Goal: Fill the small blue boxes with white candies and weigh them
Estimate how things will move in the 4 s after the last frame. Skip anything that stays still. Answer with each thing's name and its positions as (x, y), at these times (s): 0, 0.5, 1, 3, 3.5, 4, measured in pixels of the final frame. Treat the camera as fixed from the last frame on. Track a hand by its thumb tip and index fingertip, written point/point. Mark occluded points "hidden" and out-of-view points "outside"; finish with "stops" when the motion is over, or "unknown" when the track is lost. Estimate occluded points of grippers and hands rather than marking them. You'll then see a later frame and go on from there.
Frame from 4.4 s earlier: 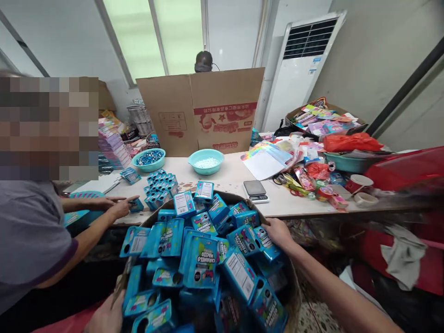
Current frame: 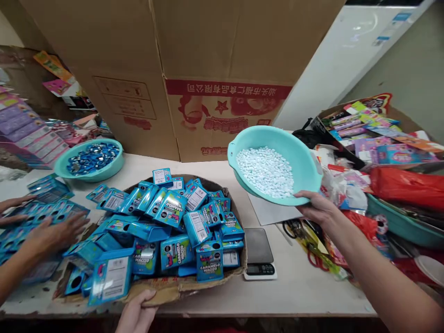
cardboard tray of blue boxes: (160, 239) (173, 194) (183, 178) (199, 182) stops
teal basin of white candies: (274, 166) (337, 215) (305, 268) (158, 280) (160, 281) (161, 278)
small digital scale: (258, 253) (258, 253) (258, 253) (258, 253) (254, 253) (240, 253)
left hand: (153, 286)/(152, 271) (174, 231)/(170, 225) (193, 207)/(192, 200) (129, 271)/(124, 261) (153, 262)/(140, 246) (213, 166)/(201, 155)
right hand: (294, 197)/(294, 184) (349, 266)/(357, 247) (332, 325)/(337, 304) (200, 307)/(199, 297) (275, 248)/(273, 243) (265, 260)/(263, 258)

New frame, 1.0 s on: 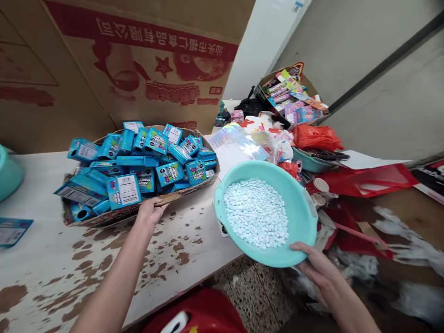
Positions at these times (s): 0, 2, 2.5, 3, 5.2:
cardboard tray of blue boxes: (139, 174) (162, 173) (162, 173) (162, 173) hidden
teal basin of white candies: (265, 214) (144, 287) stops
small digital scale: (223, 228) (223, 228) (238, 219) (219, 225) (219, 225)
small blue candy box: hidden hidden hidden (161, 142) (211, 208)
left hand: (162, 202)/(159, 195) (101, 306)/(86, 298) (130, 282)/(103, 275) (173, 150)/(154, 140) unknown
right hand: (289, 246)/(289, 230) (197, 288)/(193, 279) (244, 208)/(241, 204) (239, 220)/(237, 219) (213, 212)/(212, 204)

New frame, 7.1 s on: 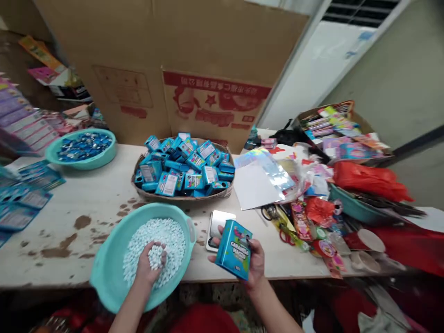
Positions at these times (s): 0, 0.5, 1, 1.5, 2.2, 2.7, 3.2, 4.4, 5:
small blue candy box: (234, 249) (206, 262) (174, 245) (167, 243) (165, 241) (162, 240) (179, 230) (157, 248) (157, 245)
left hand: (158, 240)/(158, 241) (160, 237)/(159, 240) (142, 223)/(145, 228) (142, 220)/(143, 224) (142, 217)/(143, 224) (137, 217)/(141, 228) unknown
right hand: (252, 235)/(230, 229) (213, 256)/(198, 245) (163, 259)/(171, 241) (157, 253)/(161, 240) (154, 249)/(158, 236) (150, 246)/(156, 233) (170, 237)/(177, 225) (149, 252)/(152, 241) (147, 249)/(152, 236)

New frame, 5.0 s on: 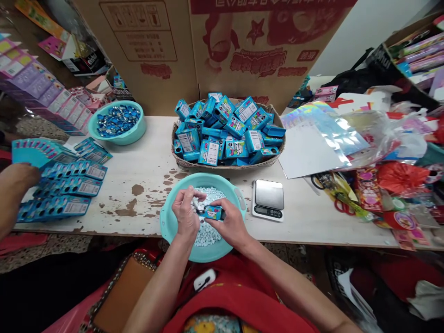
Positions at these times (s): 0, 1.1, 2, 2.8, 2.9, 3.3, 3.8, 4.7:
teal basin of white candies: (203, 216) (203, 216) (203, 216) (207, 212) (204, 213) (200, 204) stops
small blue candy box: (210, 213) (233, 208) (279, 189) (279, 189) (279, 189) (279, 189) (279, 189) (235, 198)
left hand: (192, 187)/(196, 195) (202, 184)/(202, 185) (219, 226)/(218, 227) (184, 203)/(174, 194) (176, 203)/(166, 197) (172, 198)/(164, 195) (198, 205)/(195, 199) (194, 196)/(194, 202)
right hand: (208, 217)/(211, 206) (238, 212)/(244, 199) (320, 210)/(322, 209) (238, 220)/(237, 208) (235, 216)/(234, 204) (232, 205)/(230, 199) (277, 212)/(277, 211) (237, 203)/(240, 193)

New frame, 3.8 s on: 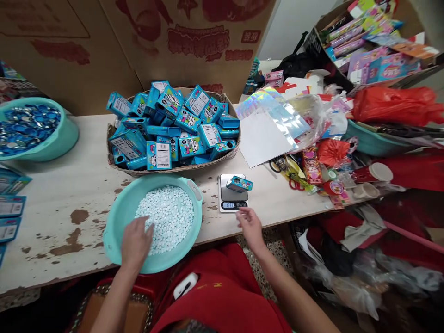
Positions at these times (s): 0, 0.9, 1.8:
small blue candy box: (239, 184) (190, 210) (155, 226)
left hand: (152, 225)/(150, 218) (138, 222)/(139, 230) (106, 220)/(108, 218)
right hand: (237, 213)/(238, 210) (186, 222)/(190, 208) (152, 236)/(152, 223)

